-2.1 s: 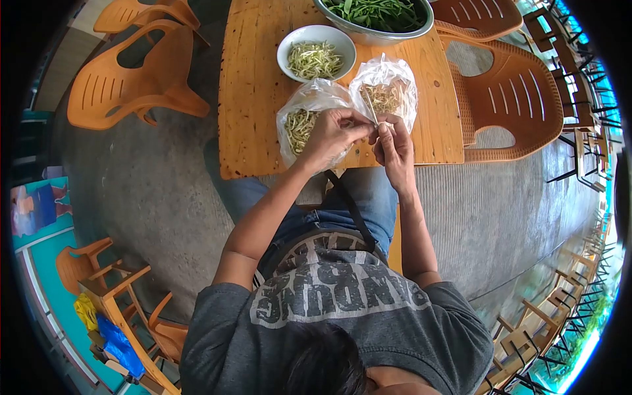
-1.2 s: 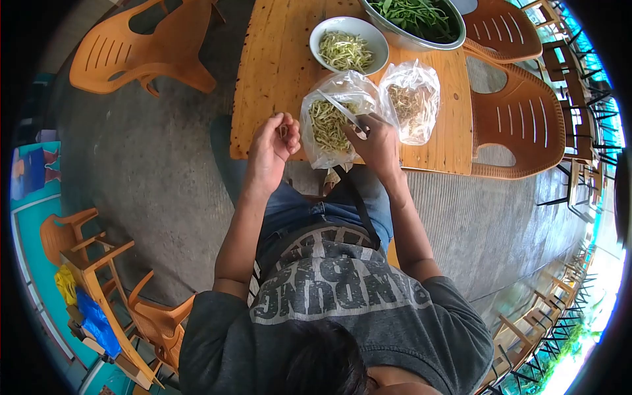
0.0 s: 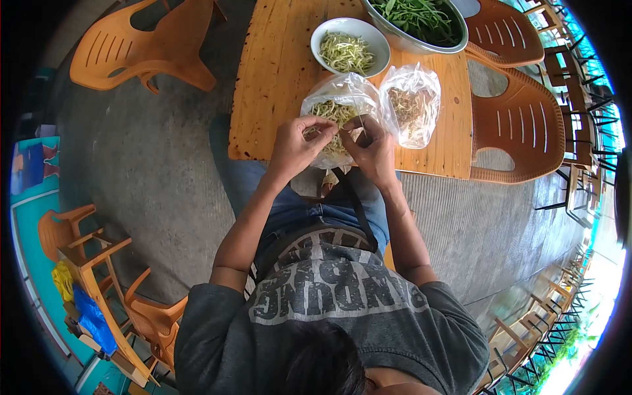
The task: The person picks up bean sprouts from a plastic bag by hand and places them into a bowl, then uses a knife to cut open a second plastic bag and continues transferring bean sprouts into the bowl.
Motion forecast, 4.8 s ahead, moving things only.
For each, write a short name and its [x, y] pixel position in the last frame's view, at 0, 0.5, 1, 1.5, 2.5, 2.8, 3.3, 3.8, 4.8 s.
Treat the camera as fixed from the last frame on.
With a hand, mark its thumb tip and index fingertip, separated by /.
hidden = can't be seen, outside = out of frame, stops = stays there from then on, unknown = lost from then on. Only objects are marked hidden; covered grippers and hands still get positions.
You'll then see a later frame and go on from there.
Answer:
kitchen knife with black handle: [368, 131] [356, 132] [362, 129] [362, 118] [411, 124] [427, 121] [340, 133] [378, 122] [391, 131]
handful of bean sprouts: [312, 132] [308, 126] [311, 125] [320, 121] [347, 111] [307, 116] [283, 125] [306, 123] [350, 121]
left hand: [333, 130]/[333, 128] [331, 121]/[328, 120] [334, 122]/[333, 120] [345, 122]/[343, 120] [365, 112]/[366, 112] [303, 99]/[307, 106] [274, 110]/[283, 118] [314, 130]/[328, 133] [373, 127]/[374, 125]
right hand: [346, 136]/[352, 130] [343, 133]/[344, 127] [347, 131]/[357, 116] [370, 129]/[357, 114] [415, 126]/[407, 114] [415, 123]/[423, 121] [325, 142]/[332, 129] [352, 124]/[350, 121] [397, 140]/[386, 121]

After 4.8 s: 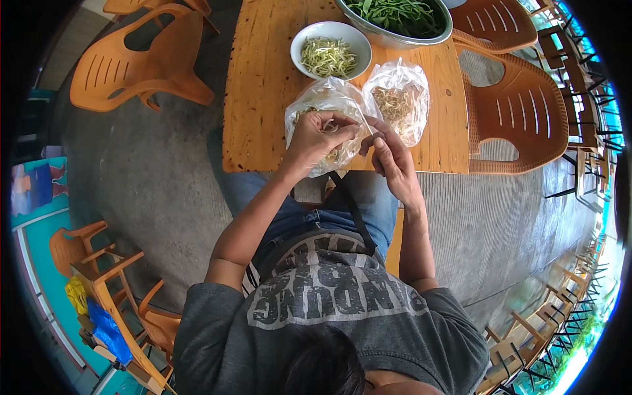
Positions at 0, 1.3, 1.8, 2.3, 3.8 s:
kitchen knife with black handle: [371, 132] [403, 118] [330, 150] [343, 131] [335, 134]
handful of bean sprouts: [331, 126] [271, 143] [270, 153] [282, 142] [300, 133]
left hand: [354, 129]/[356, 127] [269, 129]/[278, 138] [290, 155]/[285, 155] [304, 138]/[306, 134] [323, 128]/[321, 124]
right hand: [377, 141]/[367, 122] [380, 128]/[382, 123] [317, 157]/[326, 153] [324, 146]/[324, 142] [341, 136]/[330, 123]

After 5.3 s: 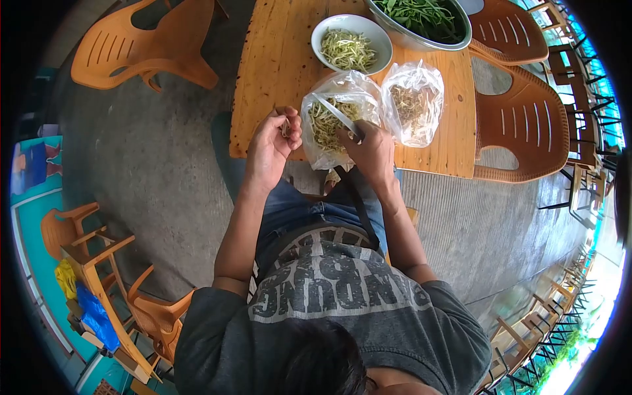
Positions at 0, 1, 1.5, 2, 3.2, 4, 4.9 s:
kitchen knife with black handle: [352, 126] [380, 123] [389, 130] [414, 134] [348, 131] [400, 128] [414, 127]
handful of bean sprouts: [285, 128] [320, 129] [347, 118] [380, 116] [295, 128] [352, 124] [390, 119]
left hand: [281, 114]/[291, 114] [346, 128]/[346, 126] [372, 121]/[372, 119] [403, 126]/[405, 124] [292, 112]/[306, 117] [372, 126]/[375, 125] [408, 126]/[410, 128]
right hand: [343, 133]/[354, 135] [358, 122]/[353, 121] [399, 128]/[381, 114] [424, 133]/[411, 123] [343, 135]/[349, 130] [384, 126]/[375, 130] [422, 133]/[415, 124]

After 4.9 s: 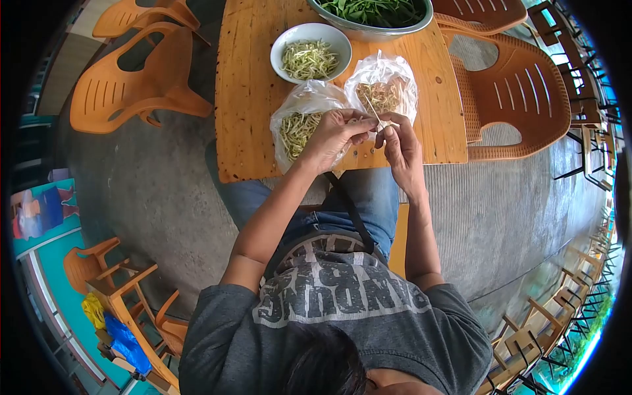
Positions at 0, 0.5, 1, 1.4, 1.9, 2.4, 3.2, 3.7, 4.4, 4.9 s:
kitchen knife with black handle: [379, 122] [407, 113] [349, 131] [307, 149] [343, 126] [356, 132] [389, 127] [379, 129] [368, 128] [397, 114]
handful of bean sprouts: [353, 120] [304, 132] [254, 147] [253, 152] [275, 157] [296, 142] [354, 120] [347, 116] [342, 122] [300, 137]
left hand: [372, 123]/[376, 125] [338, 127]/[348, 124] [249, 131]/[256, 139] [249, 137]/[256, 143] [278, 141]/[285, 142] [312, 132]/[318, 133] [371, 122]/[373, 124] [364, 121]/[367, 119] [359, 129]/[358, 127] [321, 126]/[328, 120]
right hand: [387, 128]/[381, 120] [396, 113]/[401, 110] [331, 139]/[338, 132] [300, 152]/[301, 142] [321, 133]/[320, 133] [328, 139]/[328, 138] [397, 129]/[381, 116] [384, 131]/[373, 118] [375, 130]/[366, 123] [387, 122]/[394, 109]

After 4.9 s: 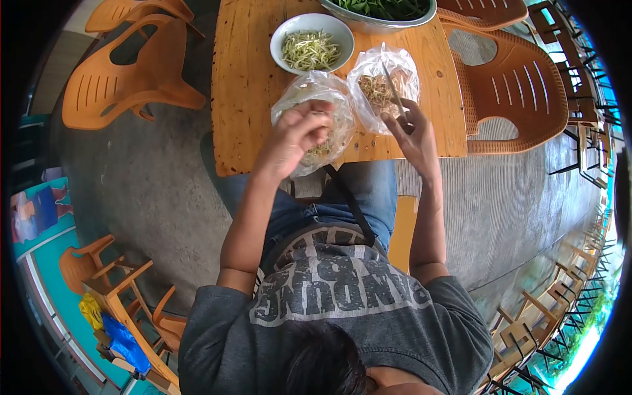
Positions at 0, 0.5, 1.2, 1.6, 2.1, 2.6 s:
kitchen knife with black handle: [400, 107] [395, 100] [405, 104] [393, 123] [359, 126] [387, 124]
handful of bean sprouts: [302, 129] [258, 148] [279, 145] [266, 136] [285, 138] [326, 130]
left hand: [325, 118]/[333, 112] [260, 136]/[266, 133] [296, 150]/[292, 144] [292, 132]/[292, 130] [310, 136]/[310, 129] [352, 134]/[350, 130]
right hand: [391, 114]/[397, 102] [398, 110]/[396, 92] [392, 110]/[397, 106] [372, 123]/[370, 121] [334, 130]/[332, 130] [365, 128]/[361, 127]

